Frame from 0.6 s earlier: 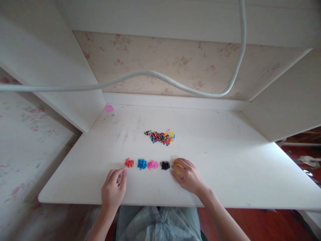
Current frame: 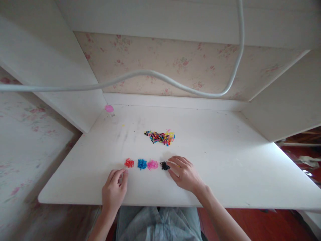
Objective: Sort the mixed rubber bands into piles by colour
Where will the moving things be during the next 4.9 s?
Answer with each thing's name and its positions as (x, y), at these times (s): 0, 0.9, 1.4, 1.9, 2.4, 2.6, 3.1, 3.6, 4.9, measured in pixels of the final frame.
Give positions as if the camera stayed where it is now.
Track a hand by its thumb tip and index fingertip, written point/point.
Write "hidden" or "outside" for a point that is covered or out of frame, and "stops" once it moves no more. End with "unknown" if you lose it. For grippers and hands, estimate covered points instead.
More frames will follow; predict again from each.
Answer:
left hand: (127, 173)/(126, 171) (127, 174)/(127, 172) (146, 168)/(150, 161) (145, 167)/(148, 162) (134, 166)/(138, 162) (131, 164)/(134, 164) (145, 169)/(148, 162) (145, 167)/(148, 165) (116, 170)/(115, 168)
right hand: (171, 170)/(167, 165) (165, 172)/(163, 168) (166, 170)/(165, 170) (180, 165)/(176, 160) (184, 166)/(181, 161) (187, 166)/(184, 161) (194, 162)/(190, 160) (194, 162)/(190, 161) (165, 142)/(164, 141)

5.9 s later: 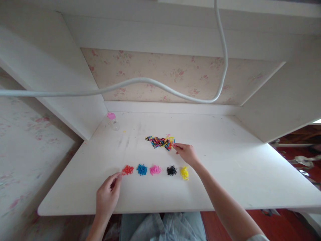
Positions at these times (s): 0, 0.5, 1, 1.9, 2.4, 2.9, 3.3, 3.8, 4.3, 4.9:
pink rubber band: hidden hidden hidden hidden hidden (169, 145) (169, 147) (168, 150) (157, 157) (158, 168)
left hand: (121, 177)/(121, 175) (122, 177)/(122, 174) (122, 177)/(123, 174) (123, 178)/(123, 174) (142, 168)/(144, 166) (169, 147)/(169, 147) (167, 147)/(169, 148) (167, 150)/(168, 150) (156, 157)/(156, 158) (156, 171)/(157, 169)

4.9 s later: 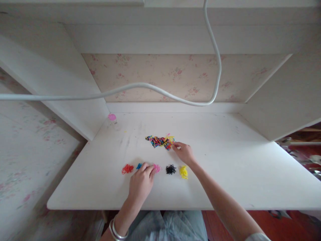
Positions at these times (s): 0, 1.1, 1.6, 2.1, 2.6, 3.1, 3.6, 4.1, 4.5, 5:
red rubber band: hidden (171, 146) (156, 154) (123, 168) hidden hidden hidden hidden hidden hidden
left hand: (154, 170)/(155, 168) (123, 177)/(124, 180) (122, 178)/(123, 180) (118, 180)/(120, 182) (118, 180)/(120, 182) (155, 164)/(155, 166) (172, 150)/(169, 149) (169, 147)/(168, 149) (167, 145)/(166, 147) (166, 144)/(167, 144)
right hand: (174, 146)/(172, 145) (172, 147)/(169, 147) (159, 153)/(157, 153) (126, 168)/(128, 171) (143, 160)/(142, 165) (196, 164)/(194, 165) (196, 164)/(191, 166) stops

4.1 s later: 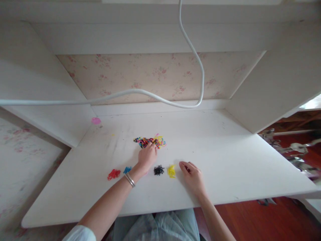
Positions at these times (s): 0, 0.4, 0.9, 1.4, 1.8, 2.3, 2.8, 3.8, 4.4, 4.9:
red rubber band: hidden hidden hidden hidden (152, 144) (149, 144) (115, 164) hidden hidden hidden
left hand: (156, 148)/(156, 150) (154, 146)/(154, 148) (153, 145)/(155, 145) (152, 146)/(154, 146) (152, 147)/(153, 144) (150, 146)/(151, 144) (111, 169)/(111, 166) (104, 185)/(105, 180) stops
right hand: (181, 164)/(178, 165) (182, 164)/(179, 165) (181, 164)/(179, 166) (181, 165)/(178, 166) (180, 165)/(178, 166) (180, 165)/(177, 166) (180, 165)/(178, 167) (153, 152)/(155, 154) stops

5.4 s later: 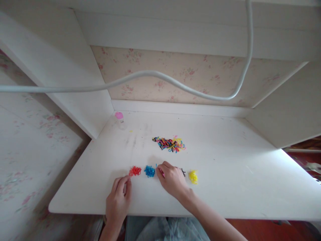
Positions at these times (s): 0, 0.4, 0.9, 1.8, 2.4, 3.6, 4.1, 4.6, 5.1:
blue rubber band: (156, 165) (149, 172) hidden hidden hidden hidden hidden hidden hidden
blue rubber band: hidden hidden hidden (171, 152) (162, 149) (148, 172) hidden hidden hidden
blue rubber band: hidden hidden hidden hidden hidden hidden hidden (181, 146) (158, 164)
left hand: (129, 182)/(129, 178) (129, 182)/(129, 178) (129, 181)/(128, 177) (172, 153)/(169, 150) (162, 151)/(161, 151) (148, 177)/(147, 171) (145, 187)/(146, 182) stops
right hand: (159, 168)/(159, 173) (152, 173)/(152, 177) (170, 173)/(167, 175) (207, 171)/(202, 172) (205, 171)/(201, 173) (197, 163)/(194, 165) (178, 153)/(176, 154) (183, 146)/(180, 149) (161, 167)/(158, 170)

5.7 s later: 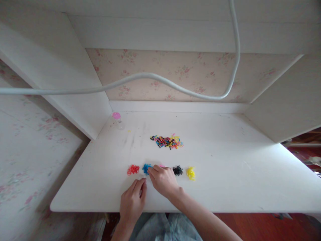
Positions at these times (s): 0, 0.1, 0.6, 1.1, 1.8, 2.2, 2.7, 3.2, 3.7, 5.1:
red rubber band: hidden hidden hidden hidden hidden (176, 143) (155, 145) (131, 168) (132, 168) hidden
left hand: (145, 185)/(146, 180) (145, 185)/(146, 180) (143, 177)/(143, 174) (167, 154)/(168, 155) (179, 146)/(176, 146) (178, 145)/(177, 147) (155, 149)/(153, 148) (131, 172)/(129, 170) (131, 175)/(129, 169) (137, 181)/(136, 178)
right hand: (151, 172)/(152, 175) (153, 172)/(153, 175) (174, 165)/(170, 167) (208, 170)/(206, 176) (208, 169)/(203, 174) (207, 170)/(203, 174) (206, 170)/(203, 175) (204, 170)/(202, 175) (203, 170)/(201, 175) (184, 146)/(182, 148)

